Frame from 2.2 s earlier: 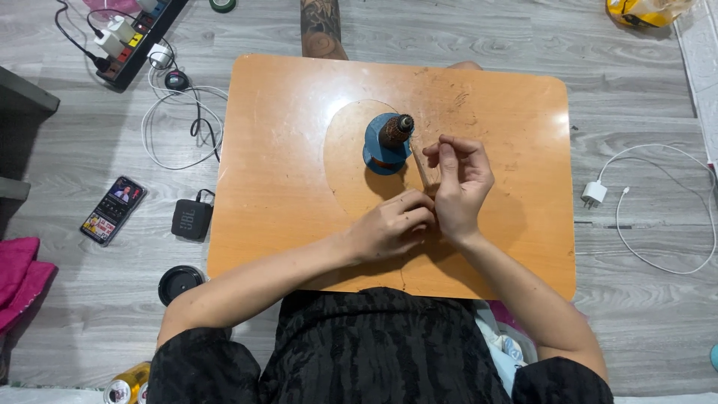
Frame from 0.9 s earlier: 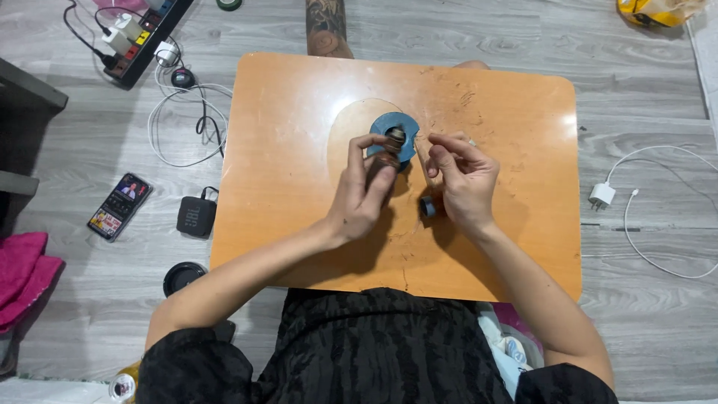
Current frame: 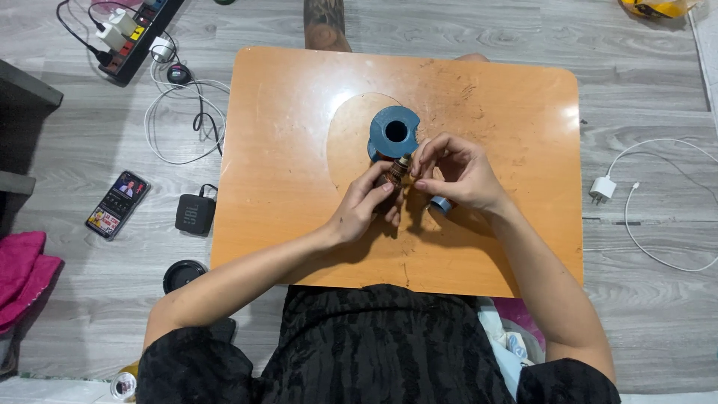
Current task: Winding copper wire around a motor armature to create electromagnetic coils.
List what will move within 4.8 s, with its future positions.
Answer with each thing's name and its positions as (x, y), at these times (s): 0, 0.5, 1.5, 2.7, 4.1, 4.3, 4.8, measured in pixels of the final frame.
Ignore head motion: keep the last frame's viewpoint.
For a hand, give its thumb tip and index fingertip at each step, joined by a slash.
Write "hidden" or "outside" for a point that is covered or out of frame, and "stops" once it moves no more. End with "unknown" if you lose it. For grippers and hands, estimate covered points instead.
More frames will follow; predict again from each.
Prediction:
left hand: (390, 183)/(407, 171) (381, 173)/(402, 169) (392, 171)/(404, 169) (393, 173)/(405, 176) (389, 178)/(398, 184) (388, 178)/(398, 183) (382, 174)/(394, 180)
right hand: (413, 186)/(421, 164) (412, 177)/(415, 153) (409, 174)/(412, 151) (407, 166)/(416, 153) (407, 179)/(401, 178) (404, 177)/(399, 178) (401, 182)/(390, 178)

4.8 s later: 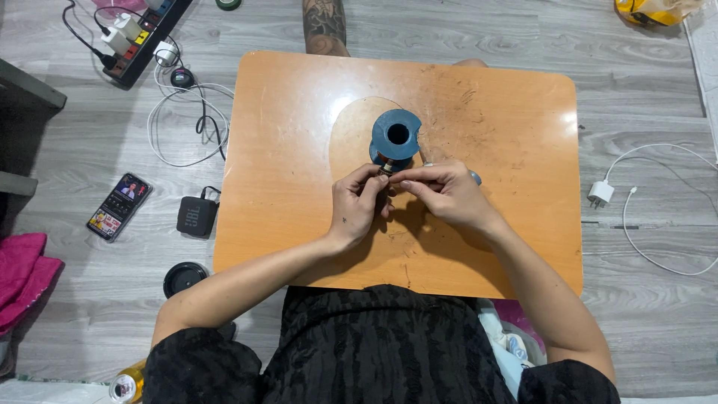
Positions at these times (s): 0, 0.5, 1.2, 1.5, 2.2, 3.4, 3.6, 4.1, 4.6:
motor armature with copper windings: (381, 185) (381, 186) (379, 190) (379, 191) (382, 190) (384, 193) stops
left hand: (383, 176)/(395, 182) (381, 175)/(393, 180) (380, 174)/(392, 177) (383, 175)/(393, 176) (385, 176)/(399, 180) (388, 182)/(398, 191) (389, 181)/(402, 188) (400, 186)/(412, 177) (394, 182)/(407, 170)
right hand: (402, 184)/(391, 180) (401, 182)/(389, 177) (405, 188)/(391, 182) (406, 187)/(391, 182) (404, 182)/(396, 177) (407, 183)/(407, 182) (410, 183)/(409, 183) (408, 192)/(410, 193) (406, 188)/(406, 188)

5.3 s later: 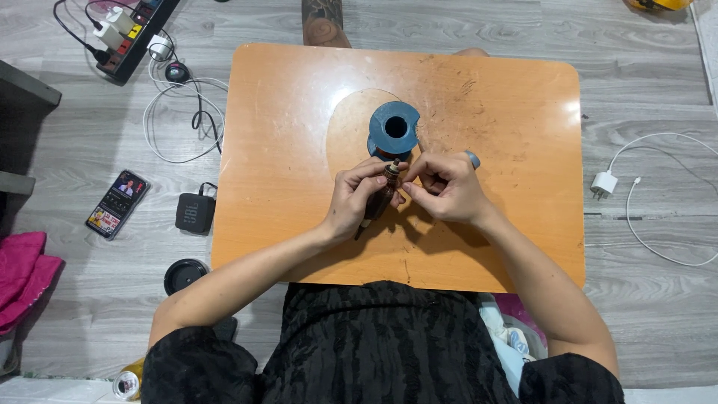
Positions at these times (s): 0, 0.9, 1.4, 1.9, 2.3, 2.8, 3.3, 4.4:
right hand: (405, 182)/(405, 183) (401, 184)/(404, 184) (399, 183)/(402, 185) (398, 180)/(402, 184) (394, 177)/(398, 181) (397, 178)/(393, 165) (397, 175)/(393, 171) (402, 178)/(392, 179)

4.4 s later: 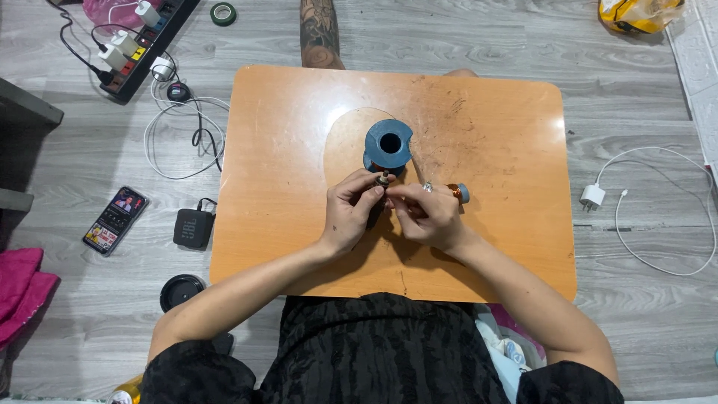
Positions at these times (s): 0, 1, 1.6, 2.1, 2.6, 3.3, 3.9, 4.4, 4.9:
left hand: (383, 184)/(394, 174) (379, 186)/(387, 171) (379, 186)/(394, 176) (380, 186)/(393, 170) (378, 184)/(385, 174) (386, 191)/(401, 190) (381, 193)/(393, 206) (391, 215)/(391, 205) (381, 197)/(380, 183)
right hand: (396, 191)/(387, 192) (405, 194)/(386, 192) (412, 191)/(385, 190) (416, 184)/(394, 185) (402, 182)/(396, 169) (405, 192)/(392, 184) (403, 190)/(388, 182) (403, 194)/(397, 196) (400, 187)/(394, 188)

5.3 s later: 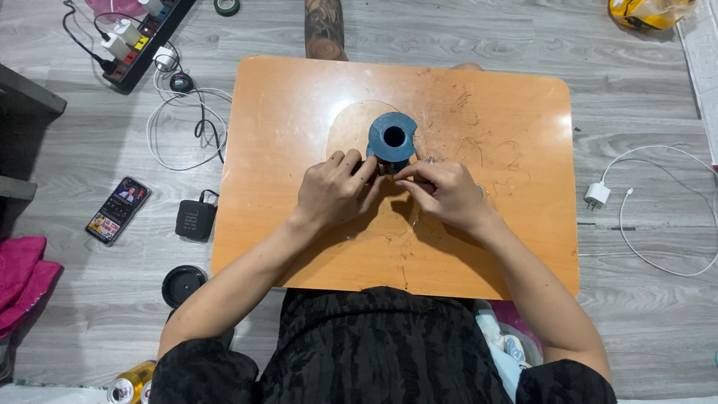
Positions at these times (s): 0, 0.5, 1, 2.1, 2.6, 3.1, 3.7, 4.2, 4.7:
motor armature with copper windings: (372, 173) (376, 173) (378, 177) (379, 185) (386, 204) (377, 183) (378, 179) (376, 191) (377, 189)
left hand: (378, 171)/(370, 161) (380, 172)/(374, 163) (386, 177)/(376, 165) (391, 182)/(395, 189) (397, 208)/(394, 196) (388, 186)/(382, 170) (388, 175)/(390, 173) (380, 179)/(388, 182) (382, 174)/(390, 177)

